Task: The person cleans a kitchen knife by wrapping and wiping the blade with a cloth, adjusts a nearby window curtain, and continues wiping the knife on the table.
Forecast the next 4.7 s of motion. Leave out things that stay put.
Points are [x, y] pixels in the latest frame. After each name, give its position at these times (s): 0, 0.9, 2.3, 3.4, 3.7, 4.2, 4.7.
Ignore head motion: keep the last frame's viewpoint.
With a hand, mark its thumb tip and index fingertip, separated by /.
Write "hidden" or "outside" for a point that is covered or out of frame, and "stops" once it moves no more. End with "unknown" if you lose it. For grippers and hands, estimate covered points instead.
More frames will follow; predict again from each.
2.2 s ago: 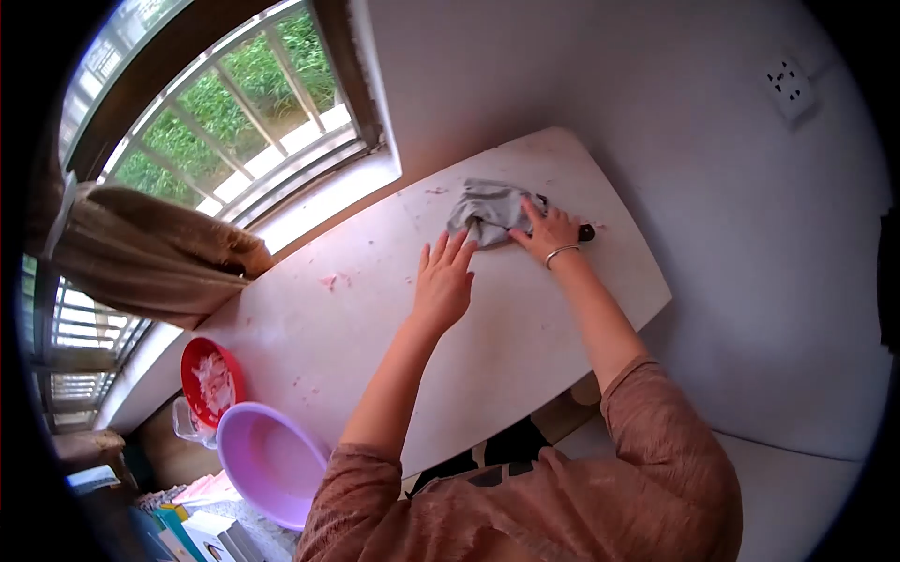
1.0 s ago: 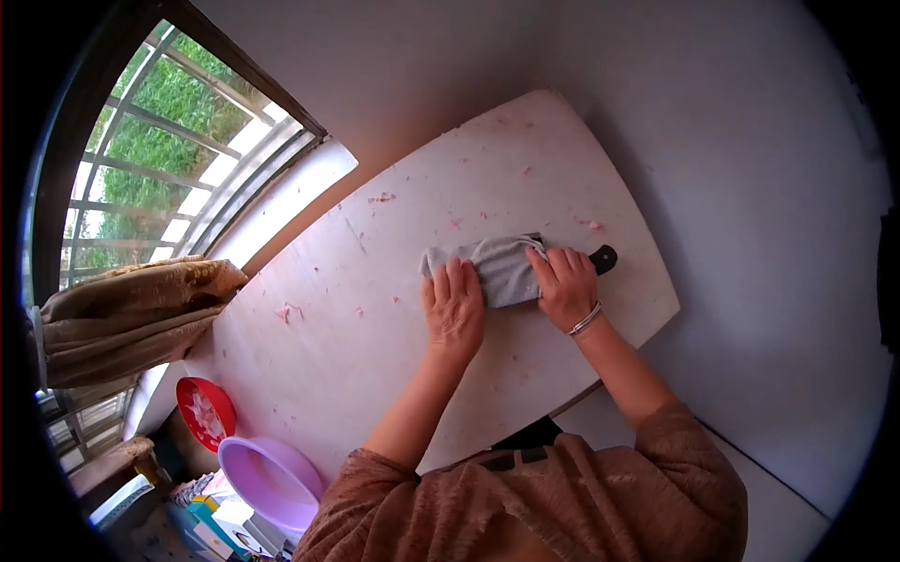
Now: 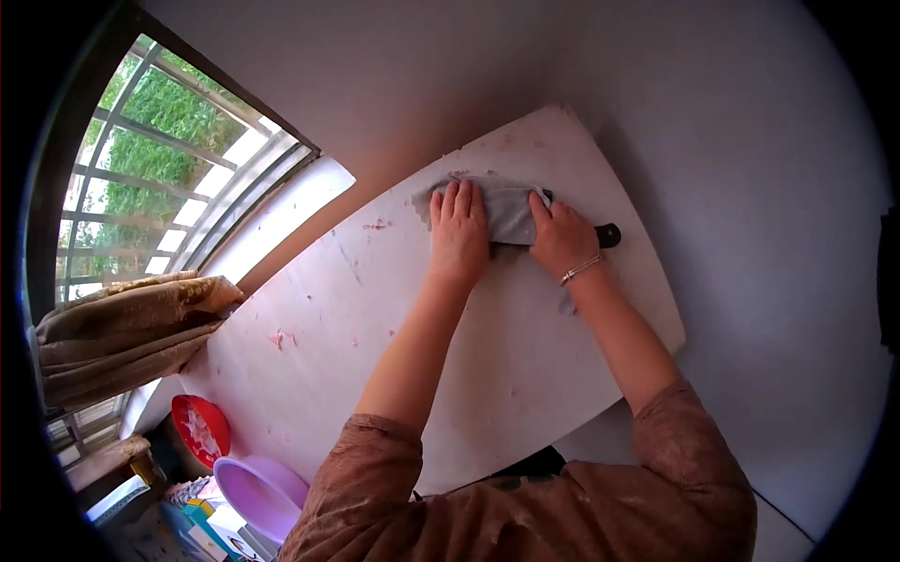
gray cloth: [503, 209] [512, 182] [556, 146] [563, 146] [563, 150] [557, 148] [574, 158]
black-handled kitchen knife: [543, 226] [546, 213] [584, 170] [594, 169] [595, 172] [588, 169] [603, 180]
left hand: [476, 227]/[472, 184] [483, 184]/[487, 157] [530, 151]/[536, 123] [535, 142]/[539, 123] [532, 151]/[537, 126] [524, 148]/[527, 122] [546, 152]/[550, 131]
right hand: [539, 228]/[535, 195] [541, 222]/[545, 186] [582, 174]/[581, 151] [591, 171]/[591, 163] [592, 170]/[588, 153] [590, 171]/[581, 142] [602, 181]/[599, 156]

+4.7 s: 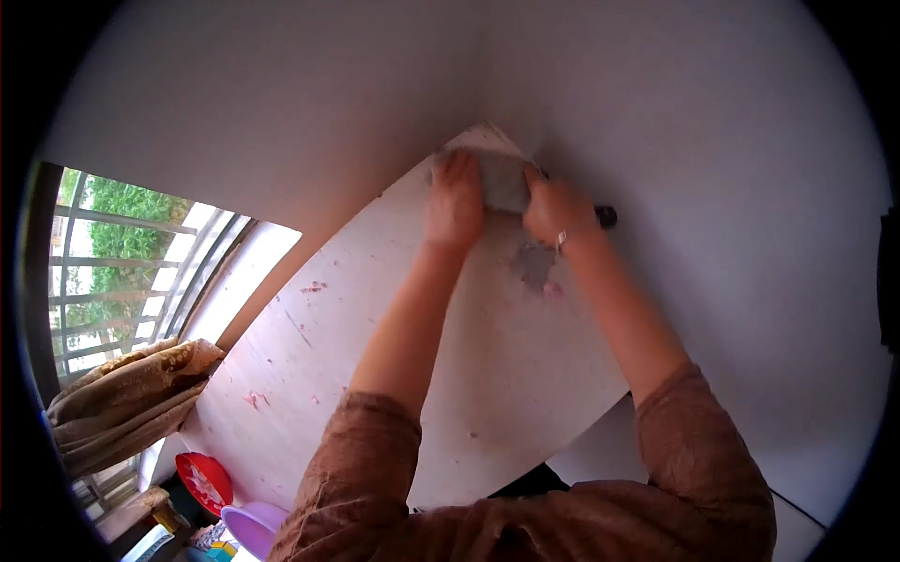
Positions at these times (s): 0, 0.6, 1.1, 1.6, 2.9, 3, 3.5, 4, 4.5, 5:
gray cloth: [502, 183] [511, 179] [514, 204] [526, 175] [521, 155] [521, 152] [561, 397] [550, 374] [574, 335] [597, 328]
black-handled kitchen knife: [540, 200] [549, 195] [551, 220] [560, 196] [555, 180] [551, 179] [595, 400] [582, 388] [598, 362] [616, 357]
left hand: [469, 183]/[470, 158] [477, 184]/[477, 159] [475, 215]/[479, 177] [492, 175]/[498, 153] [491, 148]/[499, 129] [492, 147]/[498, 127] [523, 416]/[535, 379] [512, 384]/[530, 353] [542, 338]/[560, 307] [566, 334]/[584, 303]
right hand: [537, 203]/[532, 173] [545, 198]/[536, 161] [547, 224]/[538, 186] [559, 201]/[555, 174] [548, 181]/[550, 156] [544, 181]/[554, 156] [594, 413]/[592, 373] [577, 389]/[578, 357] [591, 365]/[600, 325] [608, 362]/[620, 324]

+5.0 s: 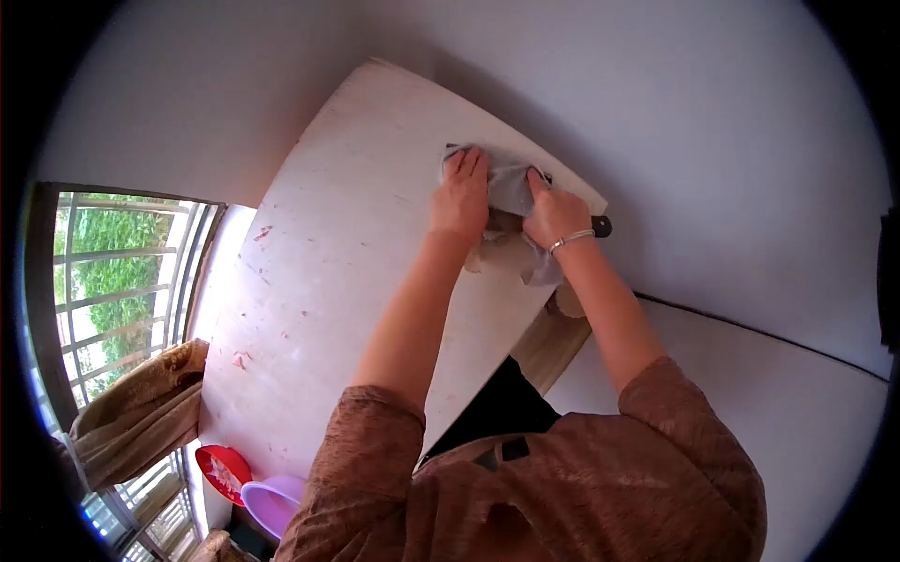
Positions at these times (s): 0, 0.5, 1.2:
gray cloth: [508, 183] [534, 211] [510, 268]
black-handled kitchen knife: [540, 207] [561, 238] [540, 290]
left hand: [475, 193]/[482, 161] [502, 216]/[512, 186] [481, 261]/[492, 234]
right hand: [536, 215]/[535, 176] [554, 244]/[561, 203] [537, 301]/[542, 258]

